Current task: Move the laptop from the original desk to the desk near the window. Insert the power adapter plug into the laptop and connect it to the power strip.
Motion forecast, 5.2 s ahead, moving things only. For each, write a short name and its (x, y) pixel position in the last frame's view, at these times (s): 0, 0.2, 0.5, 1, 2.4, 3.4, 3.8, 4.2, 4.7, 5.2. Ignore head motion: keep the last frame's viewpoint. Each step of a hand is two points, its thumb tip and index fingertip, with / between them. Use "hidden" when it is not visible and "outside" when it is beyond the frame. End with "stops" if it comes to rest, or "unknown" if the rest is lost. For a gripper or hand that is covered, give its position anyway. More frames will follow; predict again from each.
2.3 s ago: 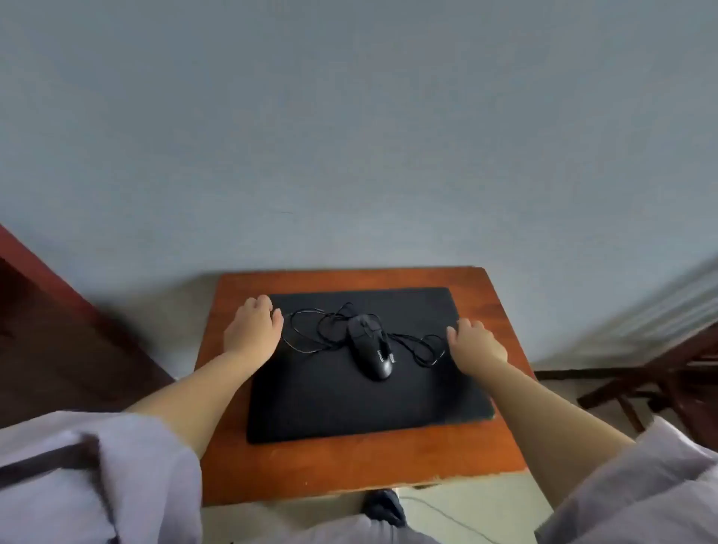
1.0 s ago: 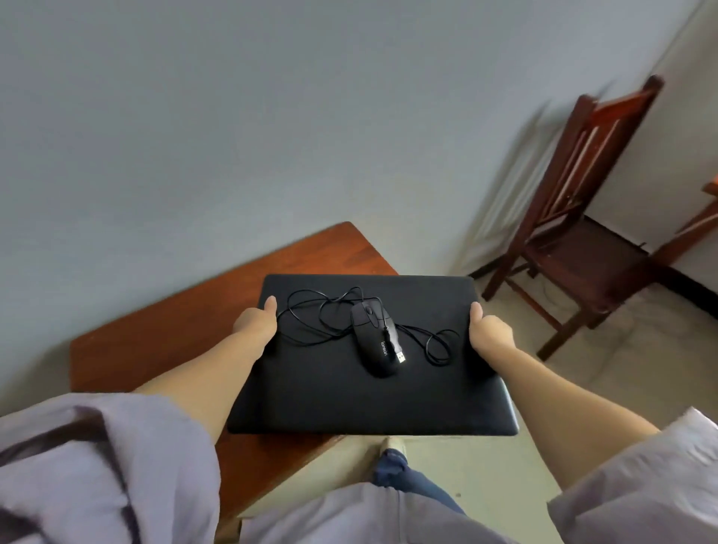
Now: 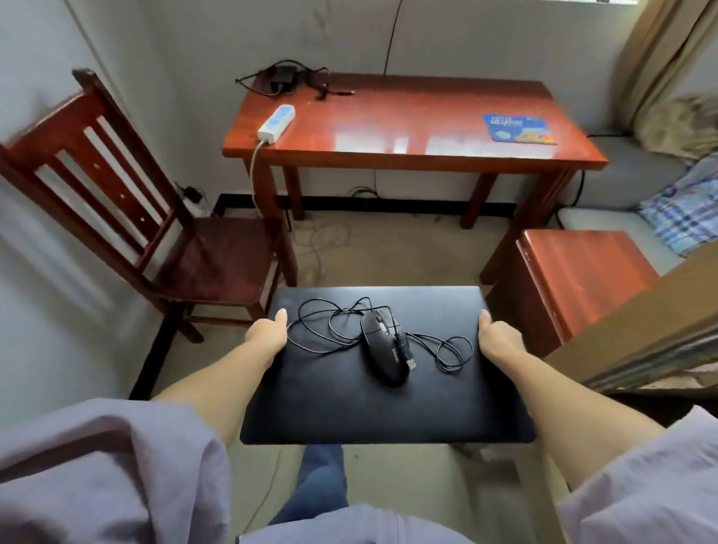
black Dell laptop: (384, 362) (391, 296) (411, 211) (446, 132) (424, 104) (423, 94) (423, 102) (422, 101) (417, 88) (415, 80)
left hand: (282, 311)/(268, 333) (306, 255)/(291, 276) (345, 175)/(331, 195) (384, 117)/(371, 136) (375, 94)/(363, 109) (351, 91)/(350, 93) (344, 95)/(346, 96) (362, 85)/(363, 89) (366, 82)/(369, 85) (369, 78)/(372, 81)
right hand: (483, 313)/(491, 339) (475, 263)/(481, 289) (488, 199)/(493, 224) (505, 120)/(507, 131) (472, 103)/(469, 105) (397, 60)/(395, 62) (377, 81)/(380, 89) (374, 81)/(381, 95) (379, 74)/(385, 81) (378, 72)/(383, 78)

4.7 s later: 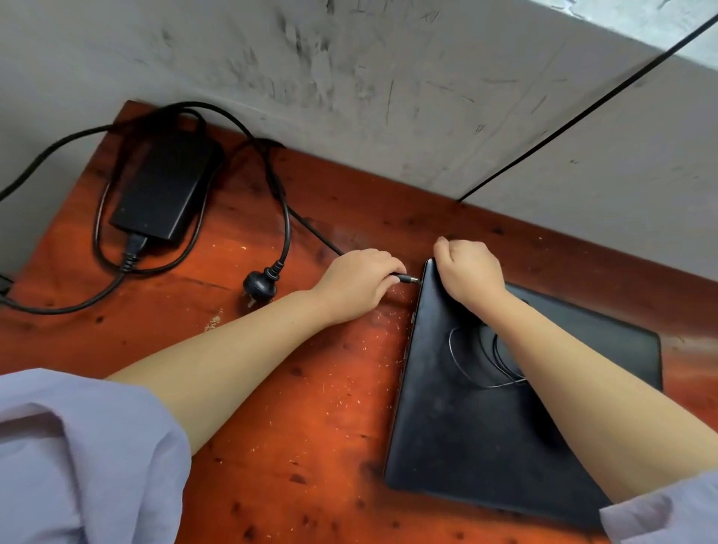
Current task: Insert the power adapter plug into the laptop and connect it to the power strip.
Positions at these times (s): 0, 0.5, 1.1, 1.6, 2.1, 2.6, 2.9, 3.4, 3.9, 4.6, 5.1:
black Dell laptop: (530, 395) (533, 398) (523, 400) outside stops
black power adapter with cables: (168, 186) (168, 187) (166, 186) (164, 188) (163, 189) (128, 211) (123, 222) (110, 232) (104, 241) (99, 246) (94, 253)
left hand: (396, 273)/(403, 268) (407, 273)/(413, 266) (400, 282)/(393, 278) (261, 330)/(270, 323) (251, 340)/(242, 314) (200, 374)/(184, 332) (111, 447)/(88, 417) (110, 443)/(63, 418) (106, 443)/(58, 414) stops
right hand: (442, 235)/(450, 272) (442, 233)/(449, 271) (423, 249)/(432, 272) (284, 243)/(299, 254) (260, 261)/(274, 274) (166, 301)/(184, 305) (82, 364)/(102, 364) (75, 400)/(84, 400) (61, 406)/(72, 409) (67, 405)/(74, 402) (73, 408)/(76, 405)

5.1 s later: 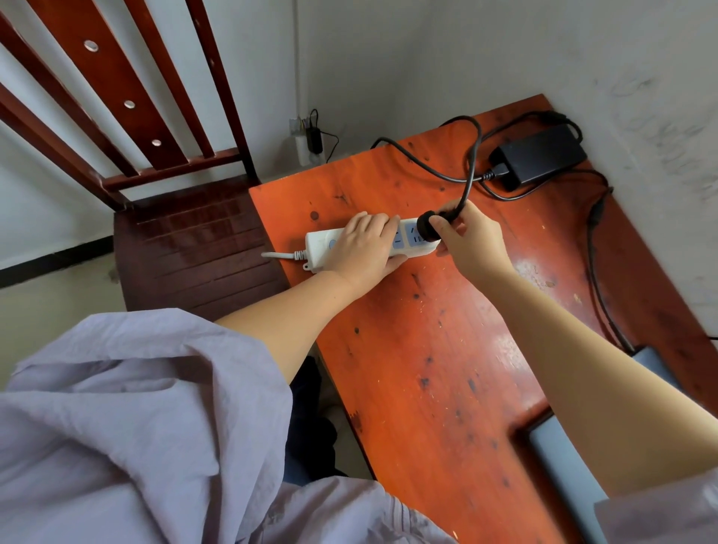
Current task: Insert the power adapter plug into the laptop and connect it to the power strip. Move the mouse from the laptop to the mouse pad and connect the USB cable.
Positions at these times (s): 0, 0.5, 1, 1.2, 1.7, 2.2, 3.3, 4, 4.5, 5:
black wired mouse: hidden hidden hidden hidden hidden hidden (700, 519) (660, 501) outside outside
left hand: (402, 252)/(394, 214) (401, 252)/(392, 215) (402, 250)/(393, 213) (402, 252)/(393, 215) (402, 251)/(395, 212) (402, 252)/(396, 212) (613, 419)/(642, 393) (639, 444)/(641, 430) outside outside
right hand: (436, 217)/(438, 218) (419, 211)/(431, 211) (424, 218)/(432, 217) (419, 208)/(430, 207) (417, 220)/(429, 222) (416, 226)/(425, 221) outside/(694, 526) (663, 509)/outside outside outside

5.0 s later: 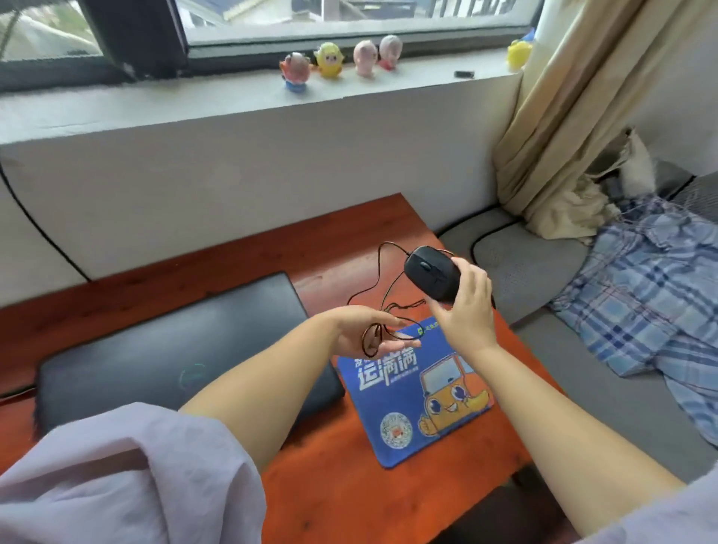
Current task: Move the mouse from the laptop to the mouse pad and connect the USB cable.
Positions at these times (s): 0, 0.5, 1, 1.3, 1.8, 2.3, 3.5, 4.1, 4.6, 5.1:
black Dell laptop: (185, 376) (185, 376) (185, 376) (185, 376) (185, 376) (185, 376) (199, 386) (208, 378) (213, 368) (216, 366)
black wired mouse: (434, 274) (427, 339) (428, 370) (428, 370) (428, 370) (421, 361) (432, 347) stops
left hand: (400, 324)/(408, 332) (369, 275)/(384, 250) (371, 305)/(386, 281) (346, 256)/(364, 241) (346, 271)/(351, 277) (367, 281)/(368, 290) (285, 271)/(272, 277) (285, 262)/(271, 279) (273, 248)/(260, 259) (277, 252)/(263, 260)
right hand: (431, 299)/(455, 262) (423, 353)/(444, 324) (449, 315)/(443, 312) (440, 237)/(435, 221) (378, 272)/(374, 265) (394, 347)/(415, 330) (351, 258)/(346, 259) (330, 266)/(329, 273) (298, 265)/(302, 280) (299, 265)/(308, 281)

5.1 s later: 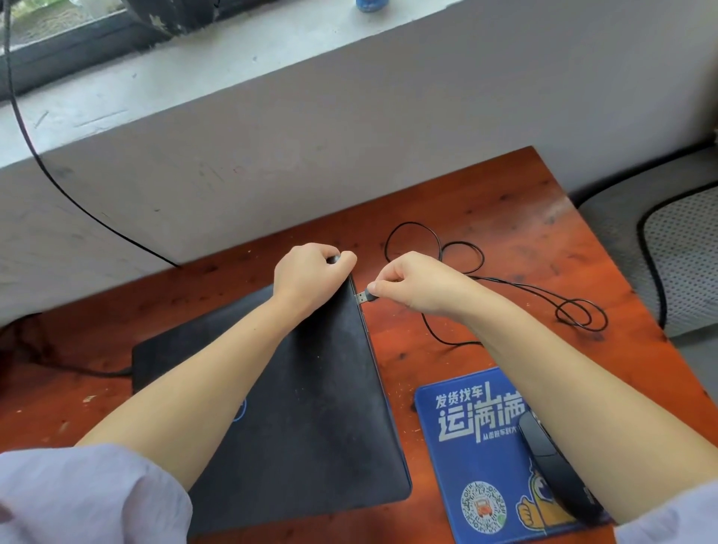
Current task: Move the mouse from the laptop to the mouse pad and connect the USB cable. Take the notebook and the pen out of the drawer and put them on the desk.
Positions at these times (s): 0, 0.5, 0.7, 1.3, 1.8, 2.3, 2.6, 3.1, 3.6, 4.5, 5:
black Dell laptop: (267, 402) (268, 401) (266, 400) (269, 393) (253, 391) stops
left hand: (341, 258)/(322, 273) (343, 257)/(324, 276) (342, 255)/(324, 274) (357, 267)/(351, 283) (336, 293)/(328, 274) (401, 472)/(415, 452) outside outside outside outside outside
right hand: (366, 282)/(378, 299) (378, 296)/(376, 289) (370, 298)/(373, 291) (377, 348)/(381, 347) (392, 349)/(398, 348) outside outside outside outside outside outside

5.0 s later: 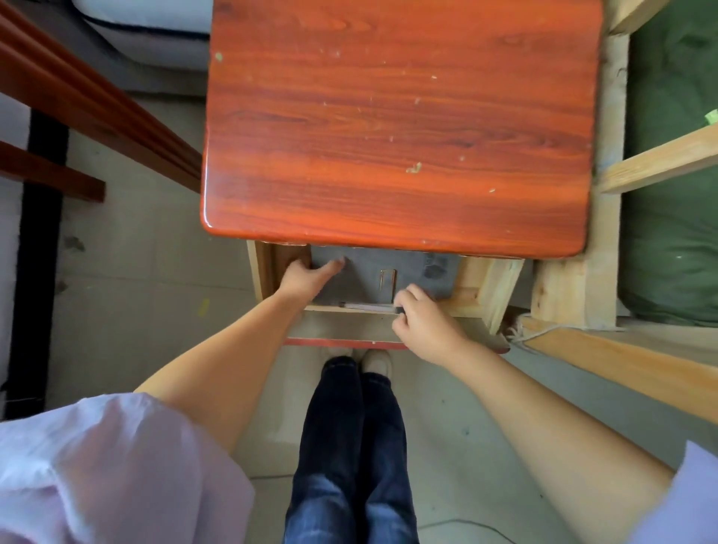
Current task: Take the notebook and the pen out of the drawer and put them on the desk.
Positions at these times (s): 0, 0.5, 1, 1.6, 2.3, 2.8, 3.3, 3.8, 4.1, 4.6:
wooden drawer: (381, 301) (381, 301) (381, 302) (393, 286) (390, 262) hidden hidden hidden hidden hidden
gray ring-bound notebook: (384, 276) (379, 349) (368, 420) (400, 363) (399, 340) hidden hidden hidden hidden hidden
gray and black pen: (372, 307) (524, 349) (451, 365) (473, 343) (497, 288) outside hidden hidden outside outside
left hand: (344, 259)/(324, 259) (340, 343)/(347, 335) (339, 405)/(359, 395) (356, 355)/(389, 328) (357, 334)/(368, 324) outside unknown
right hand: (402, 312)/(399, 313) (516, 356)/(510, 375) (449, 368)/(450, 350) (465, 349)/(471, 315) (498, 268)/(473, 260) (211, 87)/(99, 56) unknown

